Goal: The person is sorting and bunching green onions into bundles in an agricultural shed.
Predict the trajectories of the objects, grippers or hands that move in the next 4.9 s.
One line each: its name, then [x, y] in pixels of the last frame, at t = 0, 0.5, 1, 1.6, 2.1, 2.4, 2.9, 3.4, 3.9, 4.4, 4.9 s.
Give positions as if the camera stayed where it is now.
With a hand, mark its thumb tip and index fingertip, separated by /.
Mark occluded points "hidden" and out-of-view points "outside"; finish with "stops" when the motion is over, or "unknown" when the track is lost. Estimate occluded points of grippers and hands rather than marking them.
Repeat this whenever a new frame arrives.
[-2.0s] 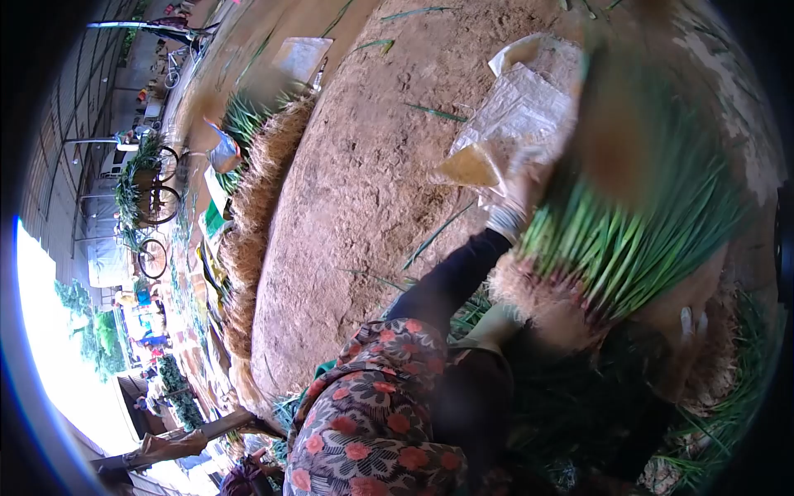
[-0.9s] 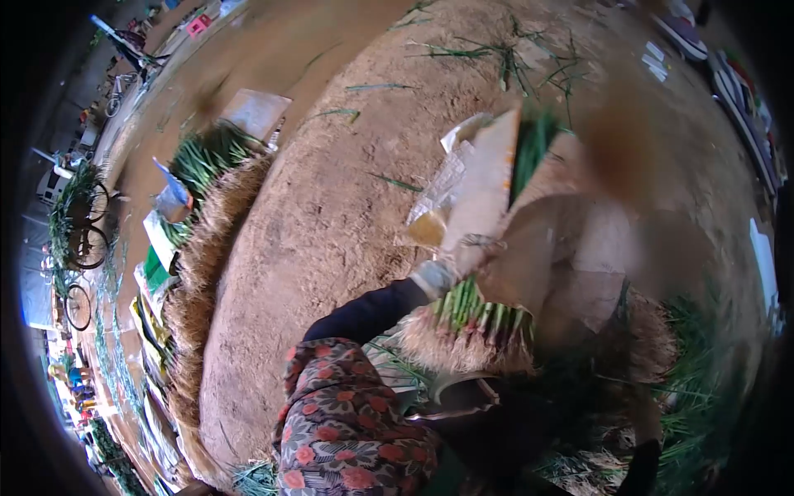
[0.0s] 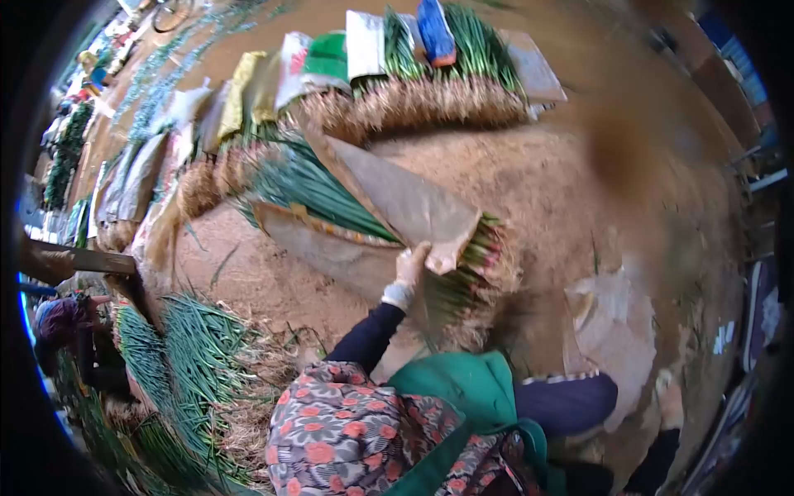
green onion bundle wrapped in tan sack: [385, 229] [384, 244] [368, 251] [403, 250] [625, 284] [438, 210] [196, 79] [239, 152] [237, 161] [229, 157] [227, 144]
left hand: [425, 244]/[429, 248] [423, 246]/[429, 249] [424, 246]/[427, 256] [478, 215]/[483, 224] unknown
right hand: [661, 383]/[663, 374] [617, 327]/[616, 319] [615, 306]/[612, 302] [697, 398]/[692, 398] [739, 216]/[722, 212] [681, 85]/[655, 94] [132, 135]/[146, 132] [214, 163]/[219, 166] [187, 129]/[187, 127] [178, 137]/[169, 136] [169, 138]/[169, 137]

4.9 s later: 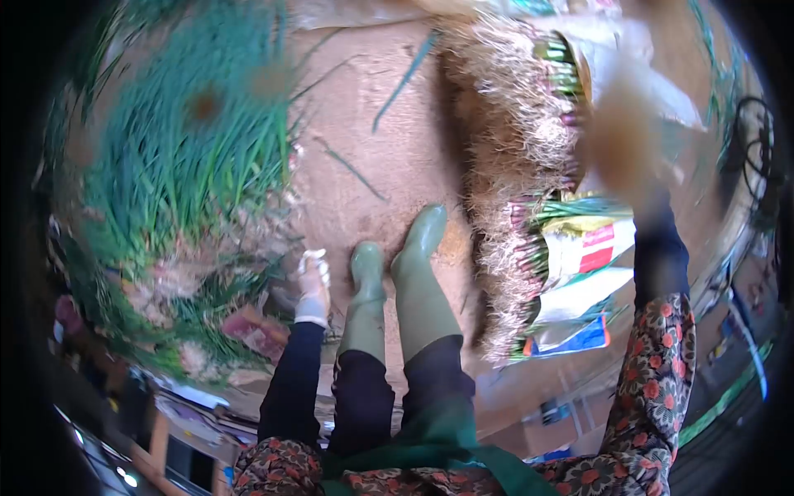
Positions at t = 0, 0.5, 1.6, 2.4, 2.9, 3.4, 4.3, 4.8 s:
left hand: [309, 251]/[319, 251] [301, 460]/[305, 459] [307, 444]/[309, 442] [220, 337]/[216, 334] [223, 368]/[220, 366] [261, 447]/[260, 446] [296, 345]/[297, 341] [269, 343]/[271, 339]
right hand: [608, 116]/[613, 101] [531, 377]/[533, 369] [268, 438]/[264, 432] [190, 297]/[186, 292] [179, 310]/[174, 308] [207, 305]/[201, 294] [164, 308]/[160, 300] [153, 330]/[151, 318]

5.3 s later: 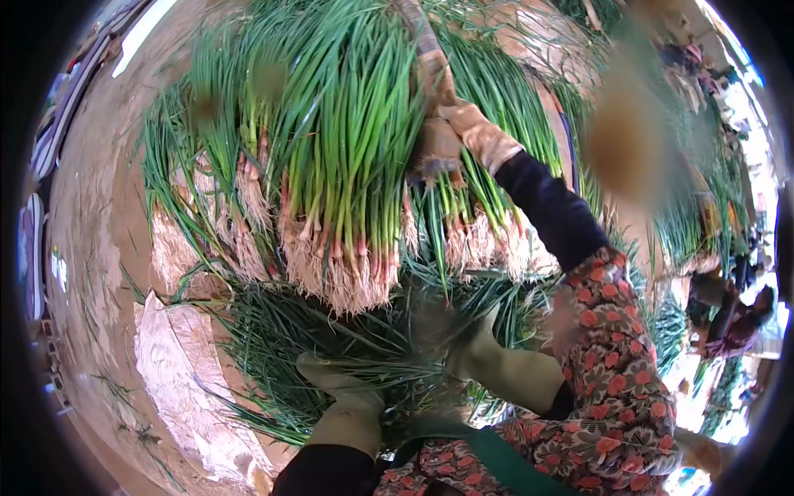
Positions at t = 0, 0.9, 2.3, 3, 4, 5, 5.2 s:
tan and blue printed woven sack: [434, 109] [442, 85] [62, 376] [103, 449] [141, 460] [132, 438] [131, 420]
left hand: [341, 391]/[337, 384] [406, 154]/[387, 131] unknown
right hand: [430, 105]/[424, 97] [465, 200]/[499, 134] [271, 304]/[264, 243] unknown

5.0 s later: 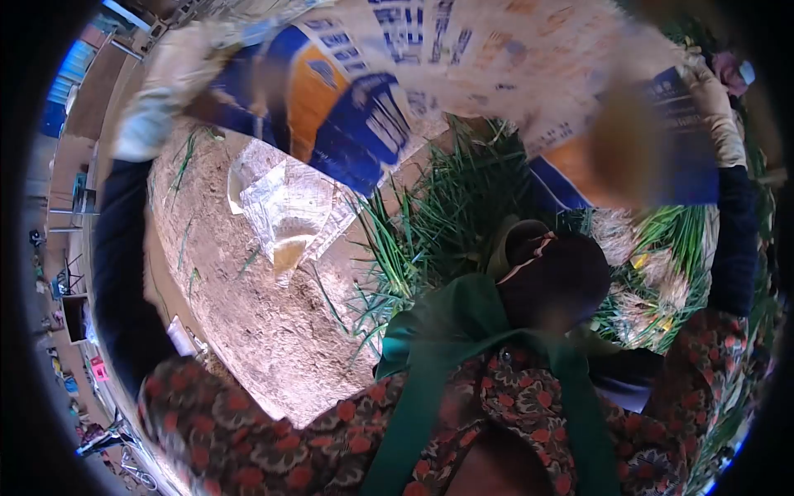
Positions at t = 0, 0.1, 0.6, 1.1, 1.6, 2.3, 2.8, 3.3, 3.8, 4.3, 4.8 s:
tan and blue printed woven sack: [465, 81] [455, 79] [334, 30] [341, 135] [372, 121] [401, 116] stops
large armful of loose green onions: [652, 187] [652, 187] [652, 187] [652, 187] [652, 187] [652, 187] [652, 187] [652, 187] [643, 179] [687, 222] [664, 221]
small handful of green onions: hidden hidden hidden hidden hidden [533, 87] [539, 94] [592, 71] hidden hidden hidden
left hand: [234, 40]/[226, 35] [253, 39]/[244, 40] [122, 203]/[122, 191] [286, 244]/[286, 231] [389, 187]/[395, 176] [514, 115]/[503, 108] [544, 123]/[527, 111] [613, 89]/[609, 86] [637, 160]/[625, 146] [681, 239]/[675, 239] [565, 265]/[565, 261]
right hand: [672, 64]/[669, 59] [646, 55]/[647, 55] [457, 4]/outside [620, 228]/[621, 218] [649, 293]/[646, 289] [630, 274]/[627, 270] [622, 266]/[623, 263] [632, 273]/[633, 268] [613, 223]/[617, 222] [689, 299]/[694, 282] [654, 304]/[651, 305]

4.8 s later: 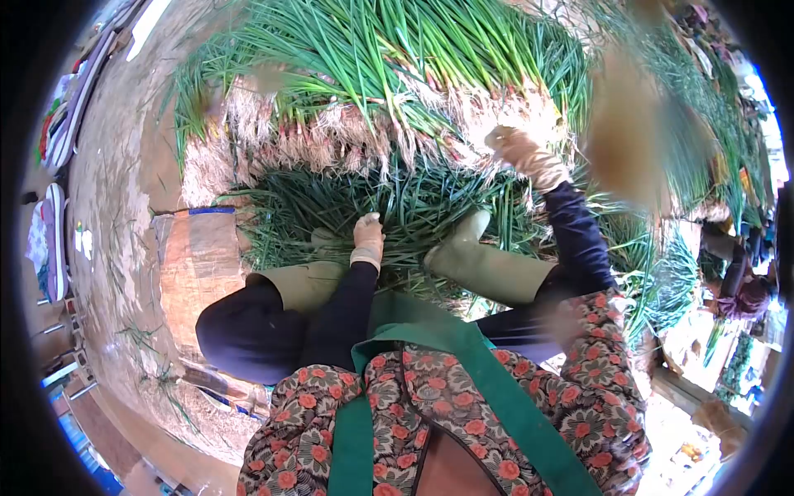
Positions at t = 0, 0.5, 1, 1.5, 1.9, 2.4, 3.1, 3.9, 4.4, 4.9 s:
sorted bunch of green onions: [372, 124] [363, 140] [350, 155] [308, 156] [320, 170] [340, 165] [348, 168] [353, 160] [358, 165] [357, 181]
left hand: [378, 218]/[377, 213] [348, 199]/[349, 190] [353, 171]/[364, 175] [323, 164]/[335, 165] [341, 165]/[354, 160] [358, 169]/[372, 175] [358, 168]/[373, 175] [357, 167]/[367, 166] [351, 170]/[364, 190] [383, 182]/[390, 193]
right hand: [484, 142]/[488, 142] [376, 179]/[386, 178] [358, 161]/[360, 156] [367, 164]/[373, 158] [360, 152]/[371, 143] [365, 139]/[368, 139] [365, 152]/[365, 150] [366, 157]/[376, 149] [378, 174]/[381, 172] [435, 160]/[436, 147]

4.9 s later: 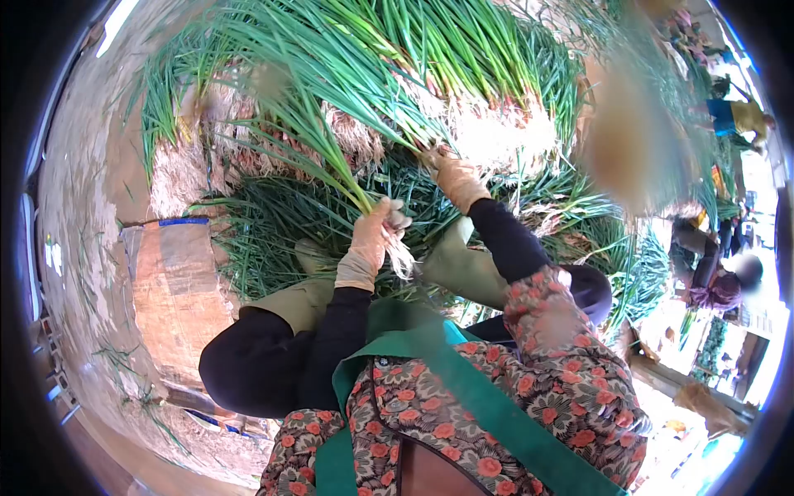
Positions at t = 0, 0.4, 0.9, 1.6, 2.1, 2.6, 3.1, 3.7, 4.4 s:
sorted bunch of green onions: [357, 196] [363, 192] [317, 196] [335, 190] [333, 189] [325, 187] [303, 180] [327, 175] [335, 184]
left hand: [385, 197]/[392, 208] [381, 192]/[395, 199] [341, 187]/[355, 191] [362, 184]/[366, 186] [364, 184]/[362, 173] [358, 182]/[357, 180] [336, 165]/[335, 161] [357, 174]/[363, 166] [358, 179]/[372, 187]
right hand: [433, 170]/[433, 157] [391, 177]/[385, 173] [420, 192]/[419, 182] [413, 133]/[418, 123] [411, 161]/[417, 152] [418, 149]/[422, 145] [411, 110]/[408, 108] [391, 95]/[400, 86] [367, 150]/[361, 172]

